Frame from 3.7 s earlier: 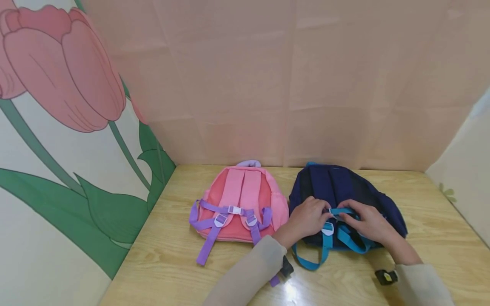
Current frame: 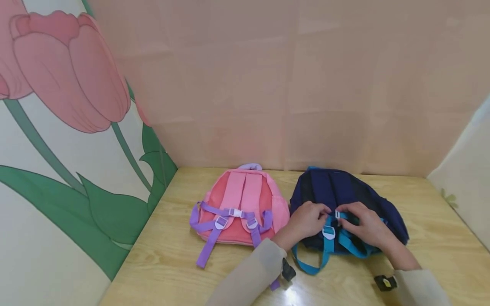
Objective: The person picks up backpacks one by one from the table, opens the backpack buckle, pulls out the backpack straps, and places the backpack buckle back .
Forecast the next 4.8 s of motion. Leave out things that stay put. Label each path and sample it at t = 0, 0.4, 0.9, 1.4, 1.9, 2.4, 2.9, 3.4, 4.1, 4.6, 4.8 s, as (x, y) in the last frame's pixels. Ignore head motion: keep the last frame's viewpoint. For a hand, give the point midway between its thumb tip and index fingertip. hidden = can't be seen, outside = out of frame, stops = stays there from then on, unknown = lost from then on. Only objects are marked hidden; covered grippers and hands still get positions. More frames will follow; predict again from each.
left hand: (338, 215) (341, 215) (347, 218) (350, 218) stops
right hand: (348, 216) (350, 215) (352, 215) (355, 216) (357, 217) (360, 218) (362, 218) (364, 217) (367, 217) stops

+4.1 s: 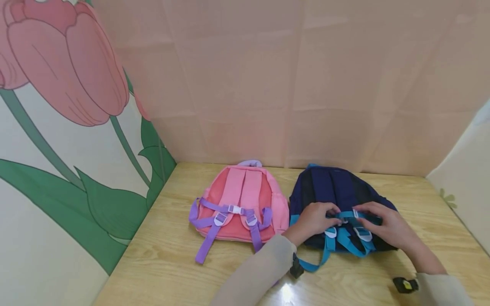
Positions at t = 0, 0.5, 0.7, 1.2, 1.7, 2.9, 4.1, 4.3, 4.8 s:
right hand: (366, 217) (369, 217) (369, 217) (372, 218) (374, 217) (382, 217) (389, 218) stops

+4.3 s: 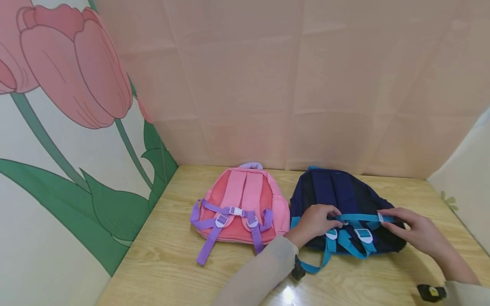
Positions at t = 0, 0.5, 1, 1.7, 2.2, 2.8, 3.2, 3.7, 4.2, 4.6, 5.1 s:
left hand: (351, 221) (352, 221) (353, 221) (353, 222) (349, 216) (329, 211) (301, 207) (270, 209) (251, 214) (240, 214) (240, 214)
right hand: (391, 220) (392, 220) (392, 223) (394, 226) (391, 218) (357, 207) (333, 204) (312, 205) (289, 207) (273, 210) (257, 212)

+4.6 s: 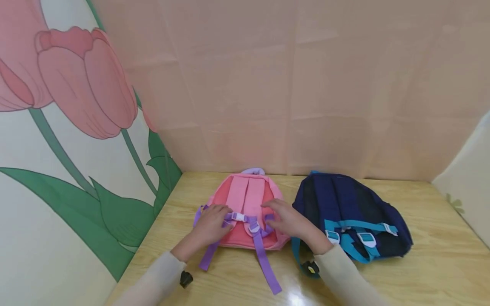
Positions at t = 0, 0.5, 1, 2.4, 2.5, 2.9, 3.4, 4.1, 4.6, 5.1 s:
right hand: (274, 214) (258, 216) (249, 217) stops

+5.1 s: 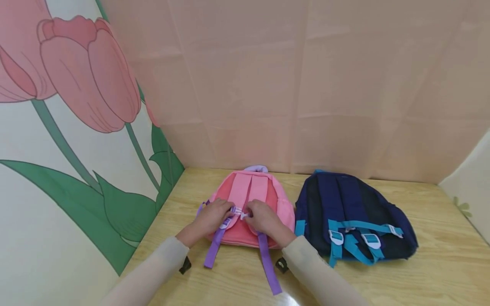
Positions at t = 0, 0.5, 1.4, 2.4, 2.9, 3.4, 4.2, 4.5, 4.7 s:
right hand: (254, 216) (249, 213) (248, 212) stops

